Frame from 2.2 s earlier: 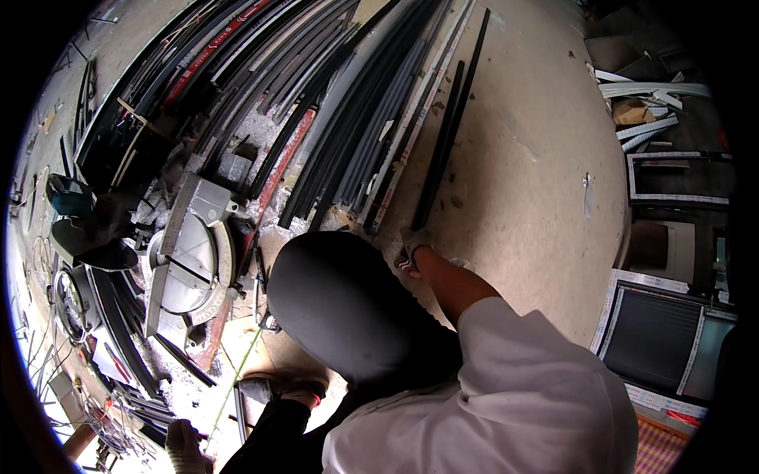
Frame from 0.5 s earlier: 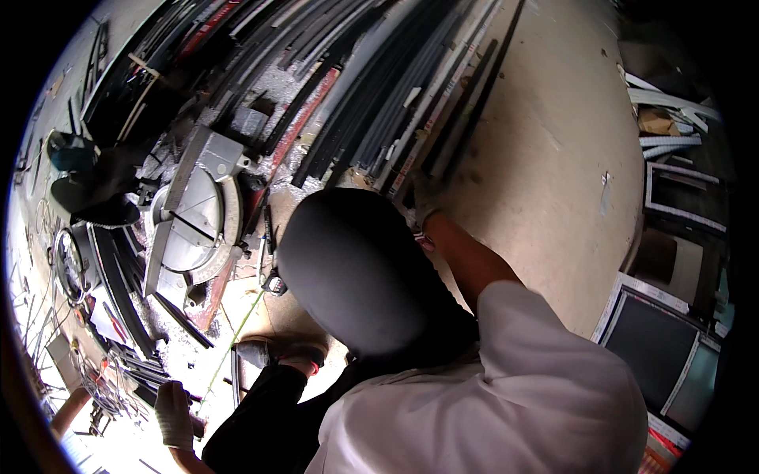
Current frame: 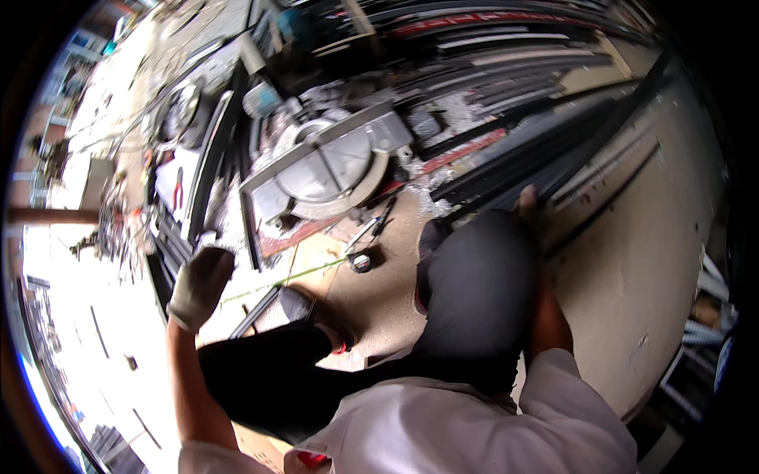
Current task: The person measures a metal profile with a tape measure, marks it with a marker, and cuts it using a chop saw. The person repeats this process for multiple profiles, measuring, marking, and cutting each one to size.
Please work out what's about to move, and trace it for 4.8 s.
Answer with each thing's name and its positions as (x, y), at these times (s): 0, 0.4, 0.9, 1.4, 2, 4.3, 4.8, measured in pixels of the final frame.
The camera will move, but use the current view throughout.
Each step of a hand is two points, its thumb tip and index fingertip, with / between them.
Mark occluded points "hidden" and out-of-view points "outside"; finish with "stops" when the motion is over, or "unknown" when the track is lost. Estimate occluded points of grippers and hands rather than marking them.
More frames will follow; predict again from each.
black metal profile: (605, 130) (414, 8) (162, 225) (149, 225) (196, 171) hidden hidden
left hand: (229, 267)/(230, 261) (179, 202)/(199, 170) (100, 223)/(117, 220) (168, 205)/(178, 184) (227, 203)/(225, 174) (268, 188)/(272, 189) (258, 178)/(257, 181)
right hand: (530, 189)/(530, 189) (421, 97)/(428, 93) (306, 234)/(314, 196) (119, 228)/(133, 198) (140, 168)/(156, 164) unknown

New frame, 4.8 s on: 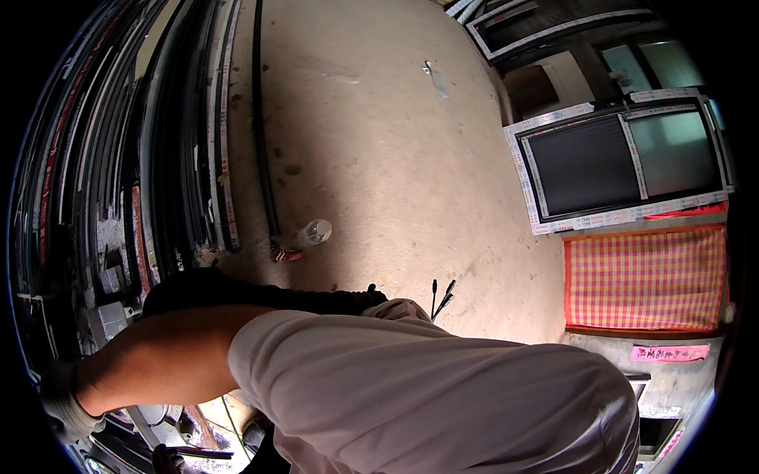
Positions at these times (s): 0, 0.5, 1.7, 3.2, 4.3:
black metal profile: hidden hidden (59, 308) (62, 343) hidden
left hand: (154, 445)/(158, 445) (170, 461)/(172, 458) outside outside/(179, 473) outside/(136, 463)

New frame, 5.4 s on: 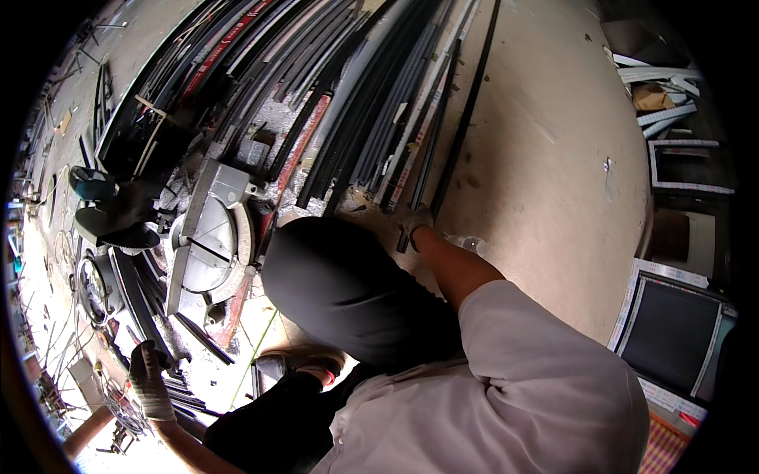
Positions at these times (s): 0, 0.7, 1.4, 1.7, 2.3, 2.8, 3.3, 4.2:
black metal profile: (436, 128) (421, 118) (421, 118) (421, 118) hidden hidden hidden hidden
tape measure with green blade: (289, 302) (289, 302) (289, 302) (289, 302) (289, 302) (308, 294) (234, 366) outside
left hand: (144, 348)/(154, 346) (156, 356)/(167, 358) (143, 393)/(152, 388) (168, 402)/(169, 399) (247, 407)/(235, 398) (228, 375)/(230, 371) (190, 355)/(204, 353) outside
right hand: (396, 222)/(402, 214) (401, 237)/(389, 229) (388, 238)/(384, 234) (346, 200)/(351, 206) (295, 294)/(289, 284) (318, 298)/(293, 287) (277, 341)/(273, 329) outside

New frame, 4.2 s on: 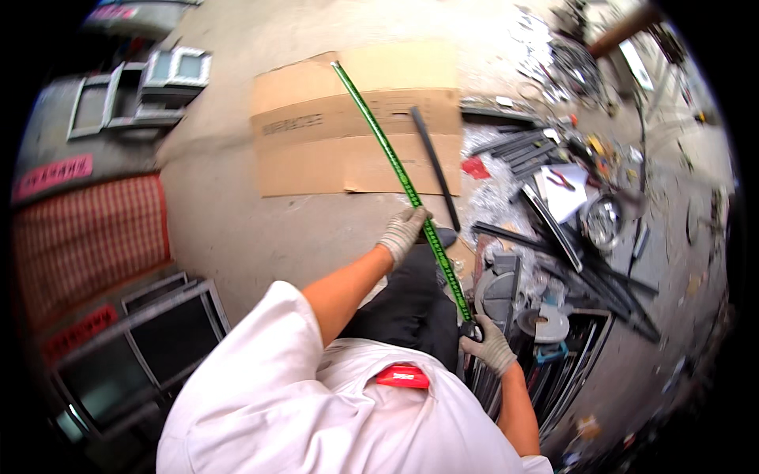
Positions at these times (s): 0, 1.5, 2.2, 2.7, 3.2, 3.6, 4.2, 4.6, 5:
tape measure with green blade: (473, 331) (189, 229) (135, 289) (112, 311) (99, 320) stops
left hand: (423, 208)/(429, 216) (203, 324)/(208, 316) (173, 368)/(177, 361) (148, 373)/(149, 369) (129, 370)/(131, 366) (125, 369)/(127, 367) (130, 375)/(132, 372) stops
right hand: (461, 342)/(473, 320) (206, 229)/(204, 227) (146, 281)/(145, 282) (120, 299)/(118, 300) (103, 307)/(102, 308) (101, 311)/(100, 312) (104, 321)/(101, 321) stops

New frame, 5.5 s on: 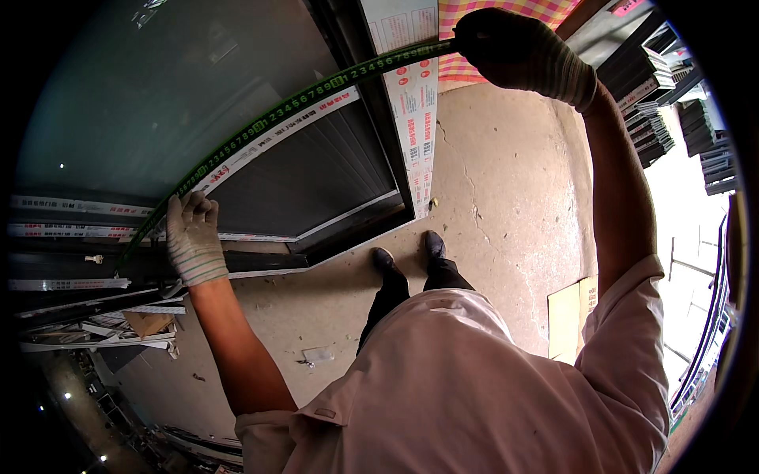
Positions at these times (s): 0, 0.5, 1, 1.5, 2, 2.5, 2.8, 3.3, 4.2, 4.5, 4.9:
tape measure with green blade: (468, 39) (467, 40) (464, 39) (463, 40) (461, 40) (461, 40) (460, 39) (466, 38) (457, 39) stops
right hand: (482, 60)/(465, 37) (483, 65)/(464, 39) (478, 61)/(461, 38) (477, 62)/(460, 40) (476, 63)/(458, 41) (473, 57)/(459, 38) (471, 54)/(456, 37) (476, 50)/(462, 33) (468, 49)/(454, 34) stops

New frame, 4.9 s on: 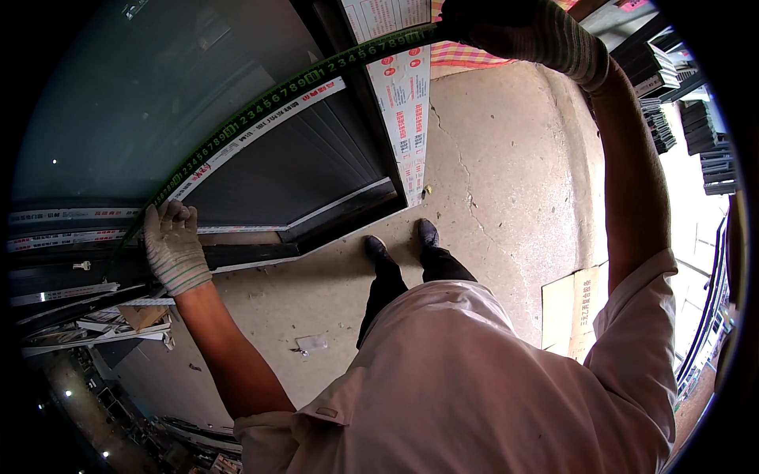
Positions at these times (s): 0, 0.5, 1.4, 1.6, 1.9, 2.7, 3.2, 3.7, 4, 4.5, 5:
tape measure with green blade: (454, 24) (456, 24) (455, 22) (456, 22) (457, 21) (456, 21) (478, 63) (468, 209) (460, 244) (427, 310) (382, 378)
left hand: (147, 208)/(165, 208) (149, 206)/(167, 207) (149, 208)/(166, 206) (151, 209)/(166, 208) (152, 209)/(169, 206) (153, 208)/(170, 204) (168, 229)/(182, 223) (290, 319)/(302, 312) (332, 350)/(342, 346) (358, 398)/(364, 393) (401, 437)/(403, 434)

